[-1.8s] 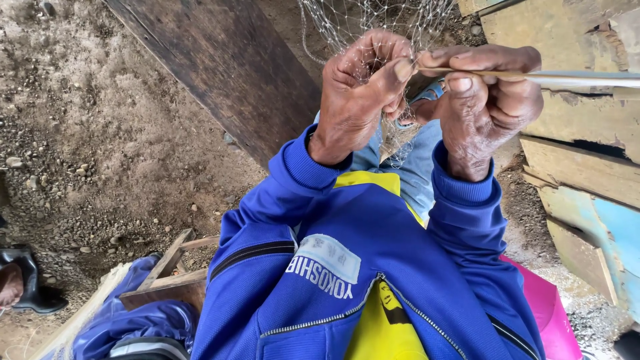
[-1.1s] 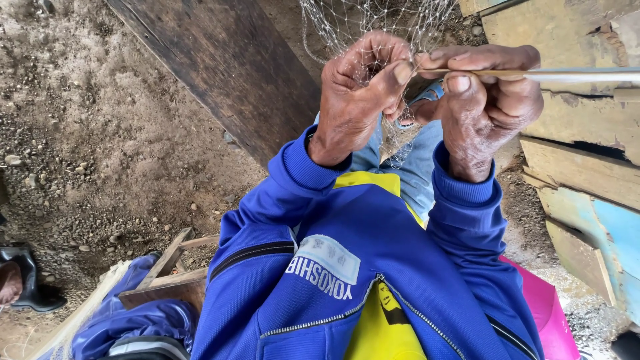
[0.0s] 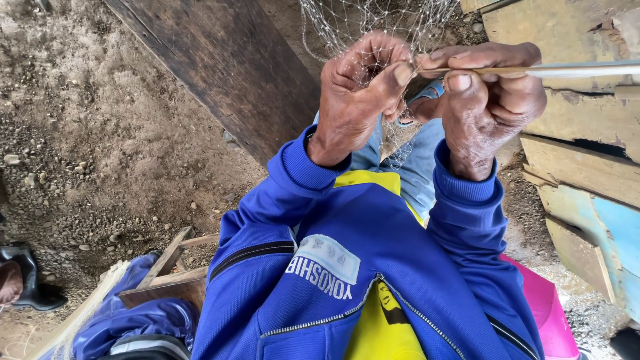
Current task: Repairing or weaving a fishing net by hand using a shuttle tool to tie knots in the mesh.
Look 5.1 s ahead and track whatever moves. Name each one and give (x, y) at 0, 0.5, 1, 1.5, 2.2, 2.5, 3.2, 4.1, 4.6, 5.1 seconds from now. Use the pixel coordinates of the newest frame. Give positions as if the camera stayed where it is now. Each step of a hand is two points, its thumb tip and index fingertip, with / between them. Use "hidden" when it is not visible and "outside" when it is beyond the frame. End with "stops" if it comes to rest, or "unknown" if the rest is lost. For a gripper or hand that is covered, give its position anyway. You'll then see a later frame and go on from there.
wooden netting shuttle with white line: (536, 71) (534, 74) (534, 73) (534, 70) (535, 67) (531, 68) (529, 67) (521, 69) (517, 76) (502, 97)
left hand: (410, 67)/(407, 71) (406, 68)/(404, 72) (406, 68)/(404, 71) (406, 73)/(406, 74) (408, 69)/(408, 71) (407, 69)/(405, 76) (403, 70)/(401, 77) (404, 71)/(402, 78) (404, 73)/(403, 76) (412, 68)/(412, 57)
right hand: (462, 68)/(460, 64) (458, 67)/(459, 64) (458, 68)/(458, 63) (456, 68)/(455, 66) (456, 65)/(455, 62) (450, 66)/(449, 64) (446, 71)/(449, 63) (440, 76)/(443, 62) (438, 71)/(443, 63) (434, 71)/(435, 66)

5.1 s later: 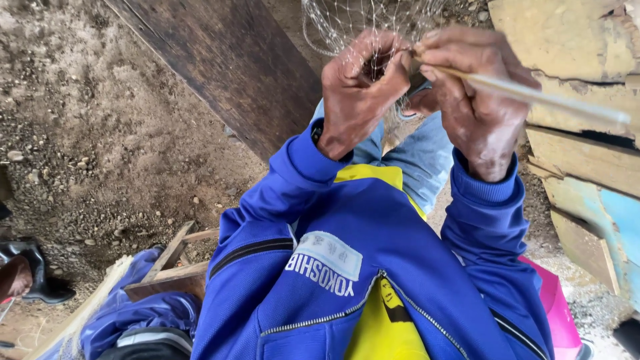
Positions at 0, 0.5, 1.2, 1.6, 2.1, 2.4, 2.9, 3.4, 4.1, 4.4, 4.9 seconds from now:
wooden netting shuttle with white line: (505, 88) (570, 63) (544, 51) (543, 58) (538, 60) (537, 61) (535, 59) (534, 60) (531, 66) (518, 91) (525, 58)
clear nylon fishing net: (376, 27) (388, 26) (388, 25) (389, 27) (387, 30) (386, 31) (385, 31) (386, 31) (385, 30) (379, 31) (384, 31)
left hand: (411, 58)/(411, 46) (416, 65)/(416, 59) (411, 63)/(411, 62) (409, 65)/(411, 65) (409, 66)/(410, 64) (407, 67)/(409, 65) (408, 65)/(408, 65) (408, 65)/(408, 67) (410, 63)/(410, 64) stops
right hand: (433, 61)/(435, 55) (489, 59)/(494, 65) (465, 60)/(461, 53) (464, 65)/(463, 56) (461, 64)/(454, 61) (458, 64)/(452, 63) (456, 61)/(444, 60) (453, 62)/(448, 58) (451, 64)/(452, 57) (442, 66)/(441, 58) (450, 62)/(445, 48)

